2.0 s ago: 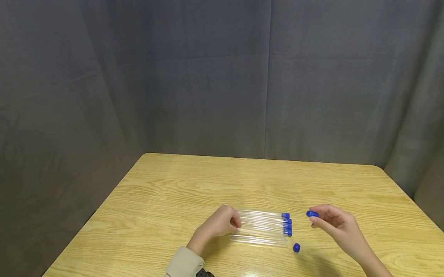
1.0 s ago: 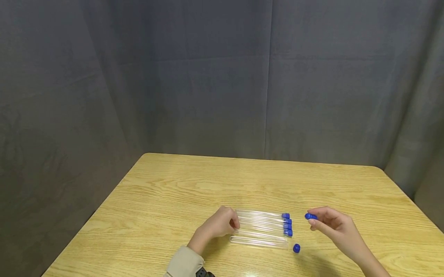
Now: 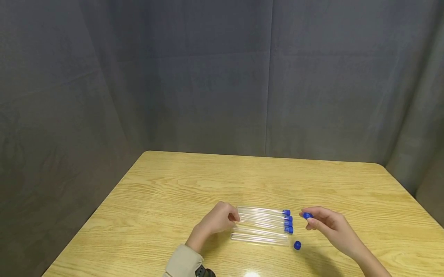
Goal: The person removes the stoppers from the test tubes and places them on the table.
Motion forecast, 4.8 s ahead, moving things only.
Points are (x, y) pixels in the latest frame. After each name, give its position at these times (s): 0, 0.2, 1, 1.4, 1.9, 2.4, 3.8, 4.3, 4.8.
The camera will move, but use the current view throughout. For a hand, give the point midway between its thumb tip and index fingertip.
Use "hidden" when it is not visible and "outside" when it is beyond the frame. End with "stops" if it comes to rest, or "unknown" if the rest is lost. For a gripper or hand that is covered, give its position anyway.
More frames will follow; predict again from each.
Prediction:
blue stopper: (308, 215) (308, 216) (303, 222) (300, 228) (298, 234) (297, 237) stops
right hand: (300, 211) (302, 212) (297, 217) (294, 224) (293, 231) (293, 233) (294, 223) (294, 219) (295, 218)

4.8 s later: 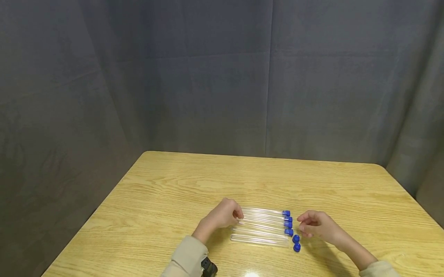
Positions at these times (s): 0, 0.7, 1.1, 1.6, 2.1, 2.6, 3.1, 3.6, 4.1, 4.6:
clear test tube: (262, 228) (263, 226) (262, 226) (262, 226) (262, 225) (263, 220) (265, 212) (268, 209) (272, 211) (275, 211)
blue stopper: (289, 232) (289, 229) (289, 229) (289, 229) (288, 229) (290, 223) (292, 213) (296, 210) (301, 214) (305, 213)
left hand: (239, 217) (240, 219) (238, 220) (242, 219) (243, 217) (242, 214) (242, 207) (243, 204) (245, 204) (247, 203)
right hand: (295, 219) (294, 221) (294, 222) (293, 222) (294, 222) (295, 220) (299, 210) (300, 202) (303, 200) (299, 208)

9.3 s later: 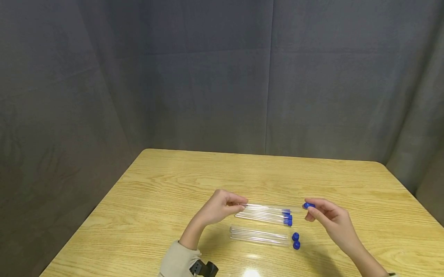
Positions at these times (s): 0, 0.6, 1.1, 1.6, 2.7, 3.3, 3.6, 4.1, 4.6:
clear test tube: (272, 206) (267, 210) (264, 214) (262, 219) (261, 223) stops
left hand: (246, 201) (243, 202) (242, 205) (243, 208) (242, 213) (242, 214) stops

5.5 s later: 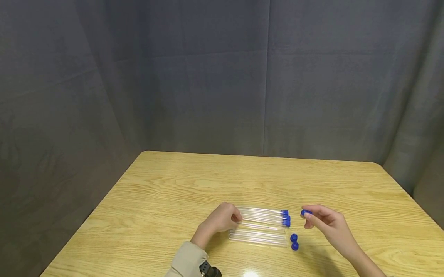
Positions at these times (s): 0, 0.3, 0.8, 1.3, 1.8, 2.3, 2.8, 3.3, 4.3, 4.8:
blue stopper: (306, 213) (306, 213) (305, 212) (304, 211) (301, 212) (299, 214) (296, 220) (293, 221) (293, 229) (293, 230)
right hand: (300, 208) (300, 207) (299, 205) (297, 206) (297, 208) (294, 208) (291, 212) (289, 214) (288, 223) (288, 224)

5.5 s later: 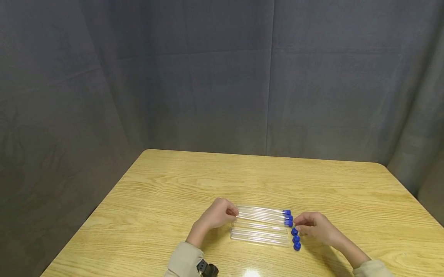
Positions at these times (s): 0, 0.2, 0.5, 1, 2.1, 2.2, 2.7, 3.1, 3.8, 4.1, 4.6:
clear test tube with blue stopper: (264, 220) (264, 220) (264, 220) (264, 220) (266, 221) (266, 221) (267, 222) (267, 222) (268, 218) (269, 214) (272, 209)
left hand: (237, 213) (238, 211) (240, 207) (242, 208) (241, 215) (239, 215) (239, 214) (246, 214) (249, 207) (248, 205) (248, 202)
right hand: (291, 220) (291, 219) (291, 217) (291, 217) (292, 217) (292, 218) (292, 218) (293, 219) (294, 216) (298, 213) (297, 206)

